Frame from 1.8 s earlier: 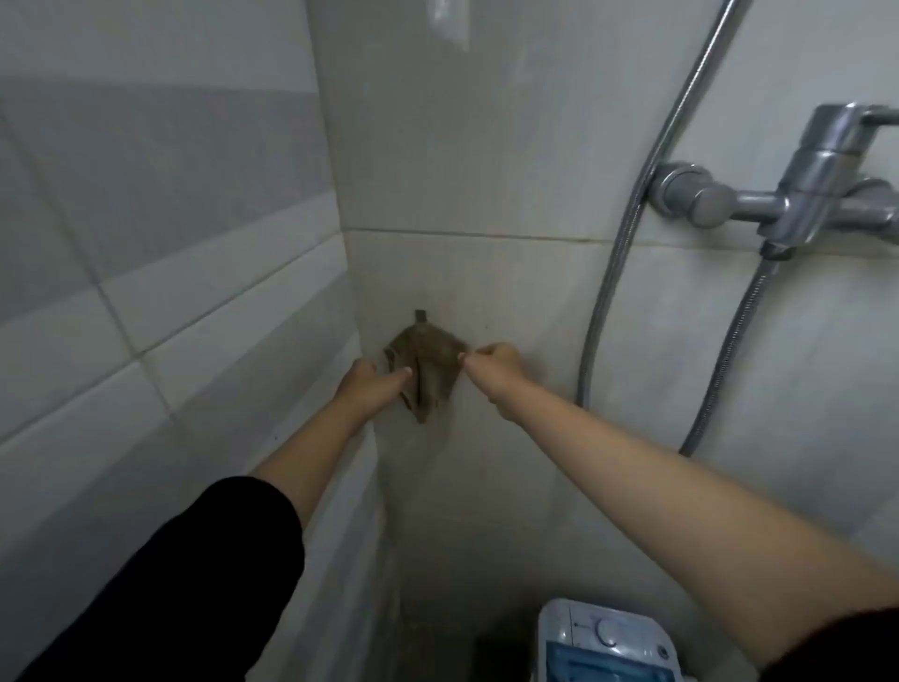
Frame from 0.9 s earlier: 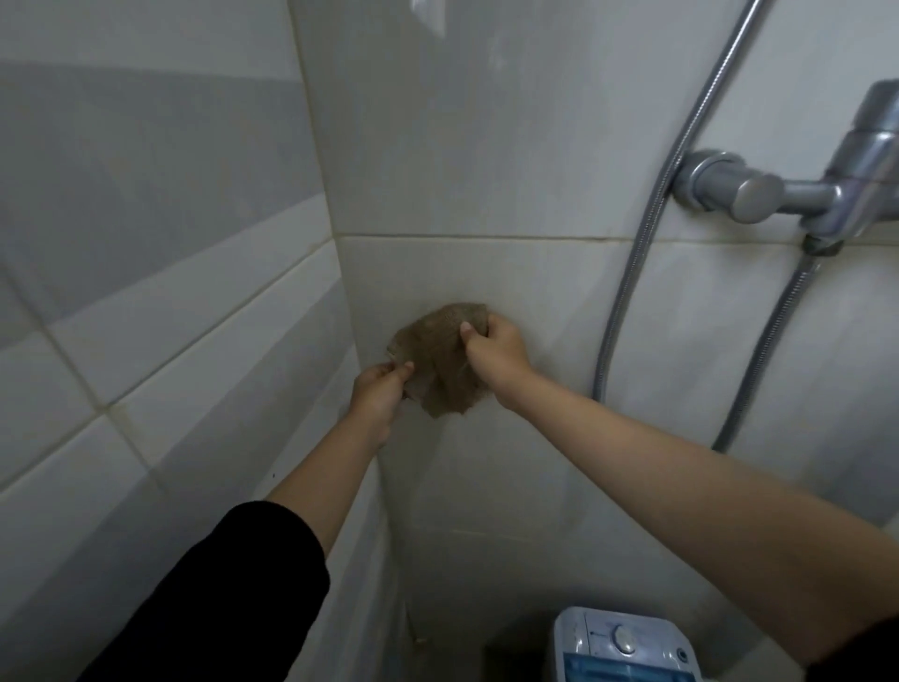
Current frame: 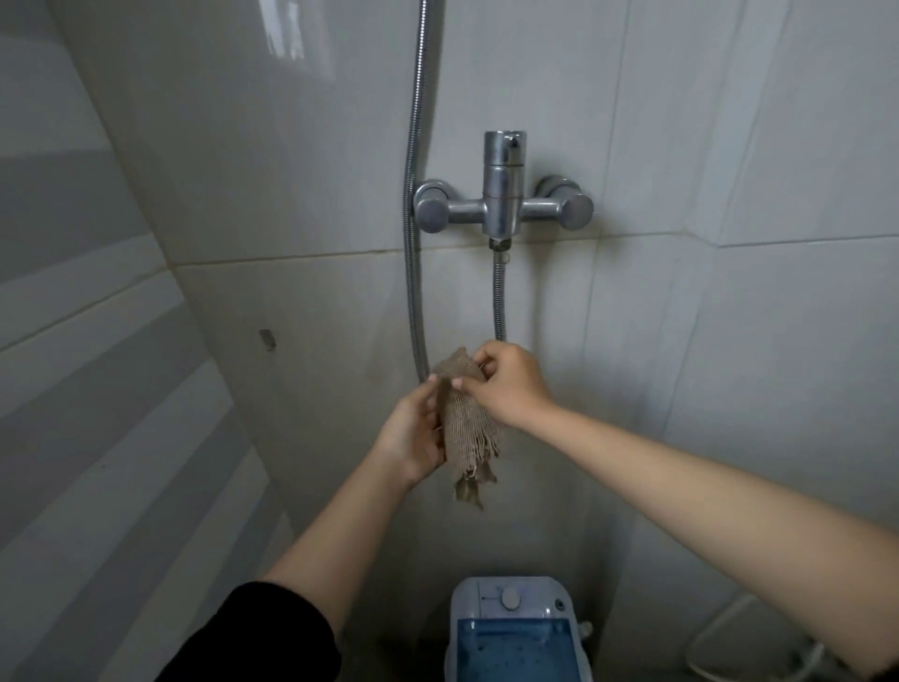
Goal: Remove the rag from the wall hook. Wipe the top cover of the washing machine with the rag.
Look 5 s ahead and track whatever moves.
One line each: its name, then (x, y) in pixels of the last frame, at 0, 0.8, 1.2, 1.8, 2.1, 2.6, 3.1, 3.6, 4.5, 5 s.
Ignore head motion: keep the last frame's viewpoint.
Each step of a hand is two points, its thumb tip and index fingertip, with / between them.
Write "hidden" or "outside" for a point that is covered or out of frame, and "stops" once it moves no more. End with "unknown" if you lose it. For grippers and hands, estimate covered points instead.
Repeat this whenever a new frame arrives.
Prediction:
brown rag: (466, 425) (543, 464) (530, 475) (509, 529) (507, 563) (509, 584) (512, 623) (486, 588) (454, 661) outside
left hand: (439, 377)/(469, 396) (535, 468)/(531, 433) (497, 458)/(510, 456) (495, 517)/(495, 501) (497, 549)/(495, 533) (500, 572)/(495, 570) (488, 636)/(474, 601) outside/(458, 645) outside/(460, 648) outside/(454, 636)
right hand: (450, 379)/(467, 376) (542, 456)/(538, 436) (546, 474)/(535, 444) (526, 480)/(510, 476) (500, 566)/(504, 553) (511, 579)/(508, 577) (514, 616)/(514, 619) (500, 594)/(496, 598) (468, 670)/(451, 646) outside

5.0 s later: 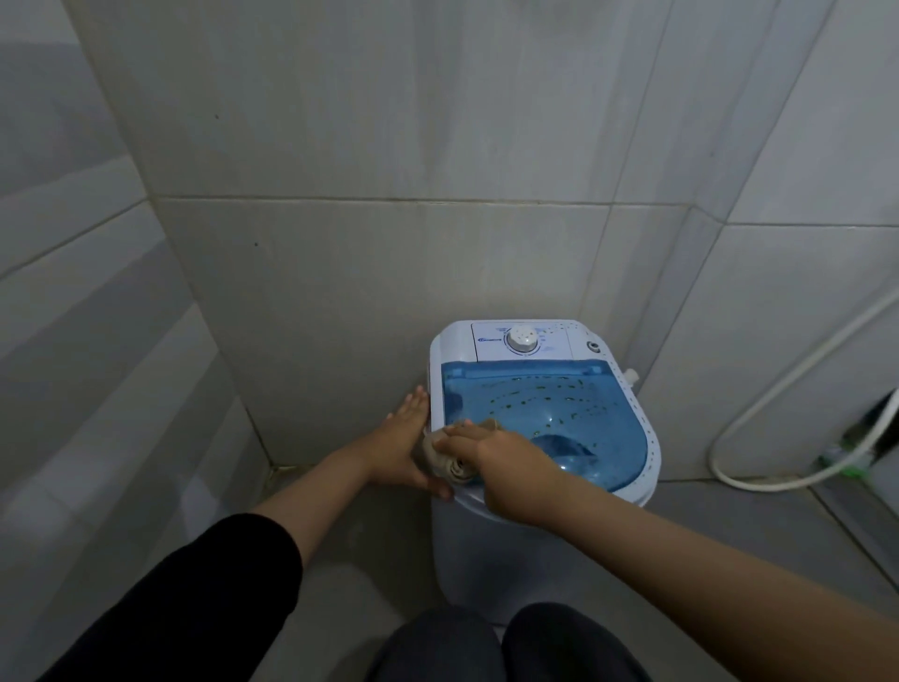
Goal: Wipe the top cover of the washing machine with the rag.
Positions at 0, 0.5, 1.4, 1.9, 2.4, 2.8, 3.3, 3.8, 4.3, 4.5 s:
brown rag: (451, 457) (521, 508) (637, 377) (591, 334) (627, 384) (639, 413) (635, 473) (536, 505) (503, 308) (481, 327)
left hand: (453, 492)/(432, 383) (455, 496)/(433, 385) (518, 504)/(456, 380) (515, 505)/(456, 380) (532, 531)/(468, 395) (526, 509)/(461, 382) (523, 507)/(458, 380) (523, 509)/(456, 381) (518, 502)/(455, 377) (514, 502)/(454, 377)
right hand: (453, 474)/(433, 434) (552, 512)/(501, 493) (659, 393)/(624, 370) (609, 356)/(585, 318) (651, 409)/(618, 370) (661, 439)/(627, 394) (666, 513)/(633, 463) (563, 539)/(539, 505) (520, 328)/(507, 303) (501, 335)/(484, 317)

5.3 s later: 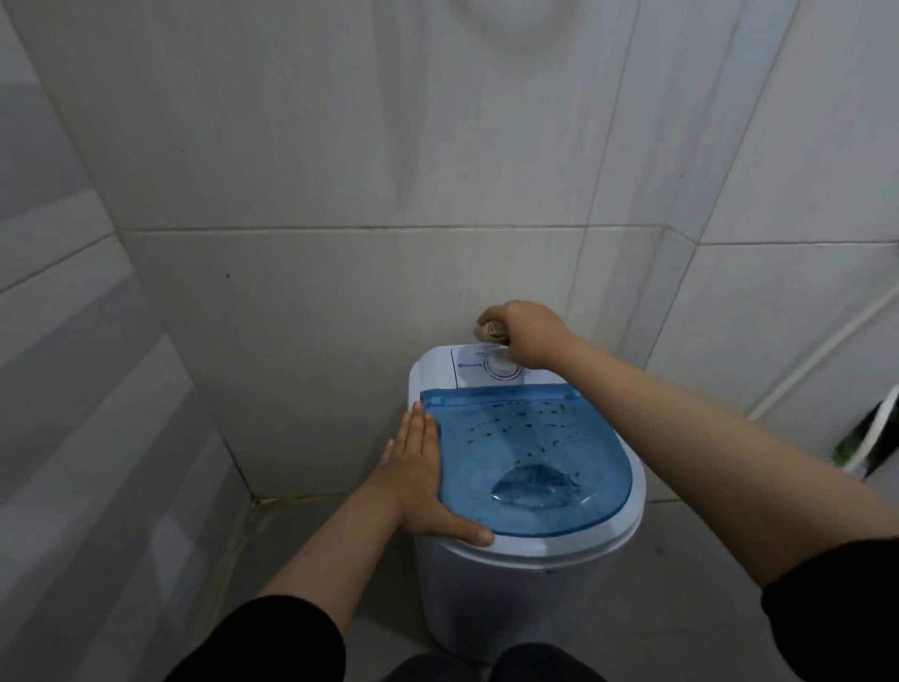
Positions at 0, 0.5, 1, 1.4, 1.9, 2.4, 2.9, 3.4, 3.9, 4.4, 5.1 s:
brown rag: (492, 332) (497, 365) (520, 336) (526, 363) (569, 414) (583, 487) (526, 368) (529, 416) (548, 478) (478, 383) (493, 453)
right hand: (507, 342)/(482, 322) (526, 378)/(496, 353) (535, 346)/(514, 324) (551, 375)/(518, 349) (599, 428)/(549, 392) (613, 502)/(566, 464) (558, 377)/(518, 365) (558, 432)/(522, 401) (579, 492)/(534, 465) (510, 390)/(467, 403) (492, 489)/(472, 439)

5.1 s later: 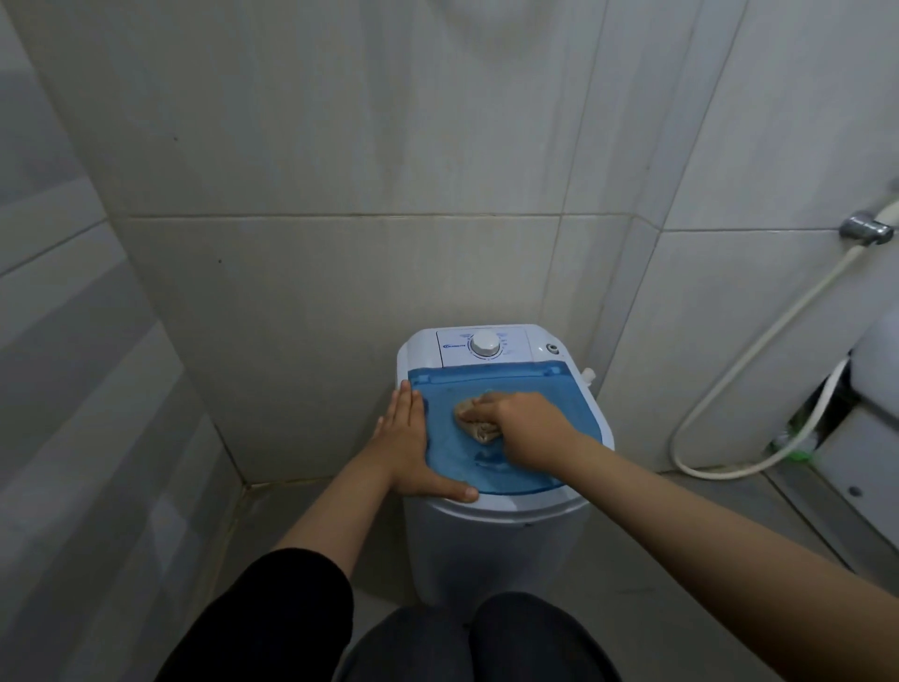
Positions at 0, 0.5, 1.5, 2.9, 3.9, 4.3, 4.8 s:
brown rag: (478, 423) (478, 380) (465, 441) (498, 449) (575, 466) (486, 479) (590, 436)
left hand: (475, 495)/(416, 386) (476, 496)/(417, 385) (475, 497)/(413, 386) (472, 503)/(412, 387) (474, 498)/(414, 384) (482, 505)/(417, 384) (500, 495)/(449, 388)
right hand: (476, 456)/(458, 411) (506, 378)/(462, 378) (474, 452)/(435, 427) (523, 450)/(475, 443) (605, 486)/(560, 452) (503, 486)/(472, 460) (619, 439)/(605, 442)

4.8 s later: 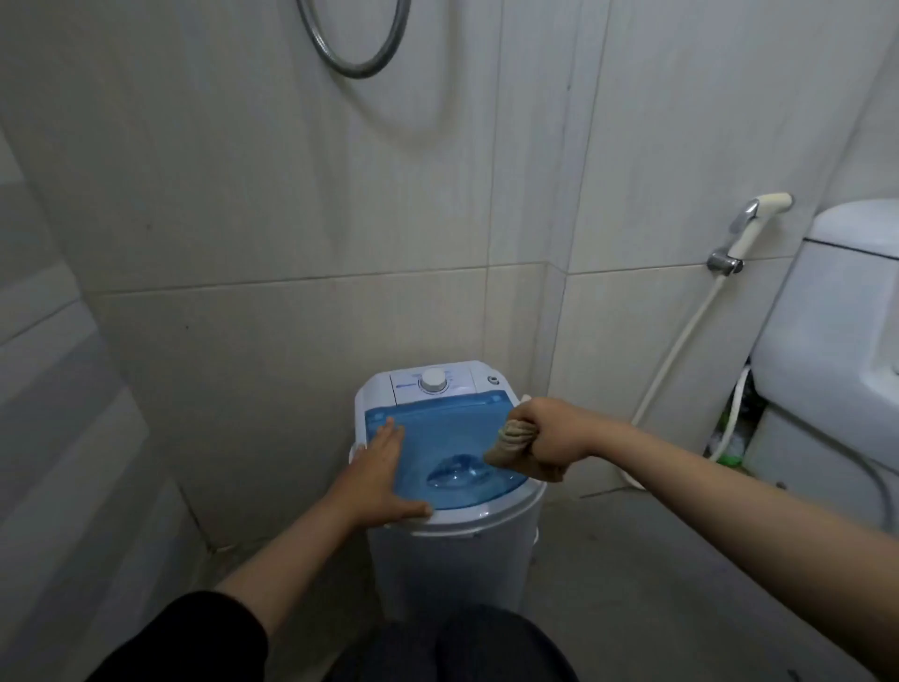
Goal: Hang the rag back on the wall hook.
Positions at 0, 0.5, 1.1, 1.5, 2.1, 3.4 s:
brown rag: (515, 446) (481, 397) (431, 325) (425, 110) outside outside
left hand: (446, 506)/(399, 420) (457, 403)/(443, 392) (415, 300)/(415, 299) (450, 82)/(433, 112) outside outside
right hand: (539, 445)/(527, 449) (479, 384)/(477, 376) (433, 336)/(427, 320) (422, 83)/(418, 133) outside outside

